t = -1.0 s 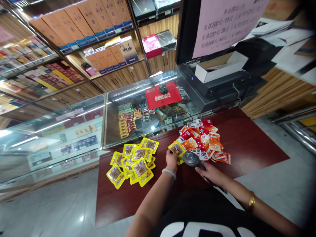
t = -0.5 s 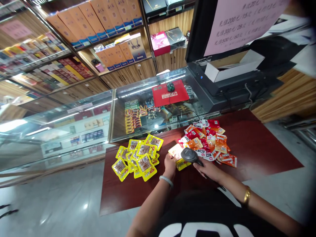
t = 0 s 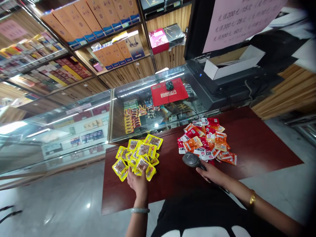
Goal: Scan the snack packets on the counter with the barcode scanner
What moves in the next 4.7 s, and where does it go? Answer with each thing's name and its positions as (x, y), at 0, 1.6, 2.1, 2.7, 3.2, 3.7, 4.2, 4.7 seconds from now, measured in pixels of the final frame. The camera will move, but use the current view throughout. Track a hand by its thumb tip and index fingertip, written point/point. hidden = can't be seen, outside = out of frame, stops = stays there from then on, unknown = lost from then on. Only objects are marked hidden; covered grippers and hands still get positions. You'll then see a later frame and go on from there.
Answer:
gray handheld barcode scanner: (192, 161) (192, 164) (203, 155) (199, 161) (212, 163) (209, 160) (200, 162) (210, 164)
red and white snack packet: (183, 146) (162, 154) (163, 150) stops
orange snack packet: hidden hidden (189, 147) (176, 159) (174, 161) stops
red and white snack packet: hidden hidden hidden (197, 147) (198, 148) (195, 156) (178, 165) (177, 172)
orange snack packet: hidden hidden hidden hidden hidden (198, 169) (198, 169) (194, 160)
left hand: (144, 166)/(131, 166) (166, 159)/(160, 154) (185, 153)/(181, 149) (175, 164)/(168, 161) (198, 152)/(187, 151) (187, 162)/(186, 161) (171, 170)/(169, 168) (199, 167)/(188, 160)
right hand: (195, 168)/(196, 167) (195, 174)/(194, 171) (208, 163)/(204, 160) (206, 169)/(199, 164) (217, 172)/(211, 167) (215, 169)/(209, 164) (206, 172)/(199, 164) (216, 173)/(210, 168)

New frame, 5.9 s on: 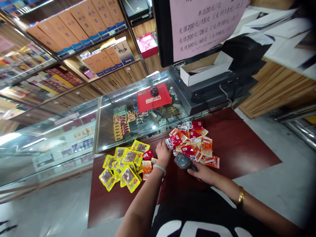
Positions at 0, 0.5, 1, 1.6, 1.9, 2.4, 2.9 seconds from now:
gray handheld barcode scanner: (184, 162) (183, 158) (173, 164) (185, 156) (184, 156) (179, 156) (173, 156)
red and white snack packet: (173, 142) (169, 151) (160, 157) (147, 165) (147, 165) (147, 165) hidden
magenta snack packet: hidden (171, 141) (171, 141) (172, 141) (172, 144) (169, 151) (153, 155)
left hand: (171, 148)/(165, 141) (170, 156)/(169, 157) unknown
right hand: (187, 170)/(184, 163) (186, 166)/(184, 163) (176, 173)/(175, 168) (187, 163)/(185, 159) (186, 164)/(185, 160) (180, 164)/(180, 161) (175, 162)/(175, 160)

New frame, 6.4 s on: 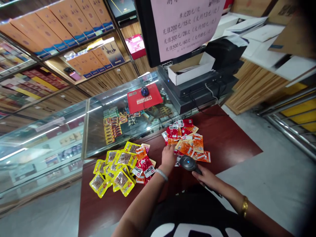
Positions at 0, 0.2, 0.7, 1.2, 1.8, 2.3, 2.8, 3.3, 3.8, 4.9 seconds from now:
gray handheld barcode scanner: (189, 164) (193, 163) (187, 165) (179, 167) (182, 168) (181, 170) (174, 173) (186, 176) (186, 171) (187, 160)
orange snack packet: hidden (180, 142) (174, 152) (166, 155) (154, 150) stops
red and white snack packet: hidden hidden hidden hidden (174, 157) (169, 159) (155, 161) (137, 163) stops
red and white snack packet: hidden hidden hidden hidden hidden (184, 165) (184, 165) (184, 164) (173, 162) (147, 165)
left hand: (177, 153)/(177, 145) (183, 150)/(186, 143) (170, 152)/(172, 153) (164, 153)/(165, 153) (167, 158)/(166, 150) (167, 161)/(166, 160) unknown
right hand: (191, 172)/(189, 167) (195, 170)/(194, 167) (190, 174)/(188, 170) (182, 177)/(180, 171) (184, 178)/(183, 173) (184, 179)/(182, 174) (177, 183)/(173, 176) (189, 186)/(186, 178) (188, 180)/(187, 176) (189, 168)/(186, 161)

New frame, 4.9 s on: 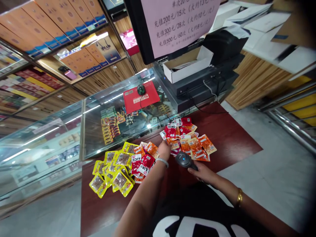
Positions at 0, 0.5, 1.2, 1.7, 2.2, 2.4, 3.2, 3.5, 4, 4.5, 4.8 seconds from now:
gray handheld barcode scanner: (185, 161) (183, 159) (178, 159) (178, 164) (184, 160) (179, 159) (184, 163) (182, 159) (175, 163) (188, 163) (189, 159)
orange snack packet: (173, 144) (169, 146) (164, 150) (142, 155) stops
magenta snack packet: hidden hidden (172, 147) (172, 147) (173, 150) (169, 155) (161, 161) stops
red and white snack packet: hidden hidden hidden hidden hidden hidden (170, 144) (168, 149) (160, 161) (153, 163) (153, 163)
right hand: (187, 169)/(184, 162) (184, 168)/(184, 163) (179, 167)/(179, 165) (180, 172)/(178, 166) (185, 168)/(184, 162) (181, 168)/(181, 163) (186, 172)/(184, 165) (184, 167)/(183, 162) (177, 172)/(175, 165) (190, 172)/(189, 166) (190, 167)/(189, 164)

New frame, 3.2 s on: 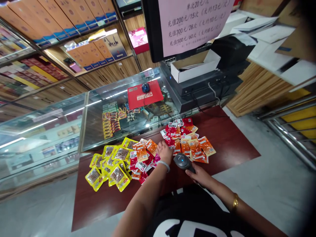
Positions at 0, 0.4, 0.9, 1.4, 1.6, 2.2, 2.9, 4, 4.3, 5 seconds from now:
gray handheld barcode scanner: (183, 162) (182, 158) (174, 161) (187, 162) (188, 159) (175, 159) (194, 156) (185, 166) (182, 169) (211, 163)
red and white snack packet: (170, 143) (167, 148) (159, 159) (151, 160) (151, 160) hidden hidden hidden hidden hidden
orange snack packet: (178, 146) (178, 146) (178, 146) (178, 146) (175, 145) (163, 156) (151, 163) stops
orange snack packet: hidden (185, 146) (185, 146) (185, 146) (185, 146) (185, 146) (186, 144) (173, 148) (178, 192) (178, 192)
left hand: (174, 147)/(165, 143) (168, 154)/(163, 151) (157, 165)/(151, 162) (179, 152)/(171, 146) (175, 153)/(170, 149) (164, 163)/(159, 160) (183, 153)/(182, 151) (172, 155)/(169, 149) (153, 168)/(145, 163) (194, 152)/(188, 149)
right hand: (184, 170)/(183, 164) (184, 166)/(182, 161) (176, 170)/(174, 164) (189, 171)/(187, 166) (189, 166)/(188, 163) (177, 167)/(177, 164) (195, 163)/(194, 161) unknown

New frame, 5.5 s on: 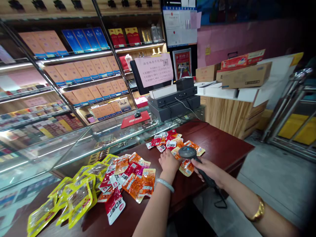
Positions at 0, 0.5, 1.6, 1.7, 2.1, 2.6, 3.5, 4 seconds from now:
gray handheld barcode scanner: (189, 154) (184, 157) (187, 159) (186, 160) (177, 159) (164, 160) (172, 151) (167, 155)
orange snack packet: (176, 153) (174, 148) (141, 160) (141, 160) (141, 160) (141, 160) hidden hidden
red and white snack packet: hidden hidden (171, 146) (169, 147) (160, 147) (136, 165) (133, 166) hidden
red and white snack packet: hidden hidden hidden hidden hidden (152, 143) (158, 144) (151, 148)
left hand: (182, 158)/(170, 153) (172, 155)/(165, 149) (171, 152)/(164, 153) (170, 152)/(165, 152) (161, 155)/(159, 154) (136, 161)/(128, 160) (157, 144)/(154, 145) (147, 150)/(146, 151)
right hand: (190, 159)/(191, 163) (188, 164)/(187, 166) (189, 167)/(188, 168) (189, 167)/(187, 168) (180, 166)/(179, 166) (167, 167)/(170, 169) (174, 157)/(174, 158) (170, 162)/(171, 163)

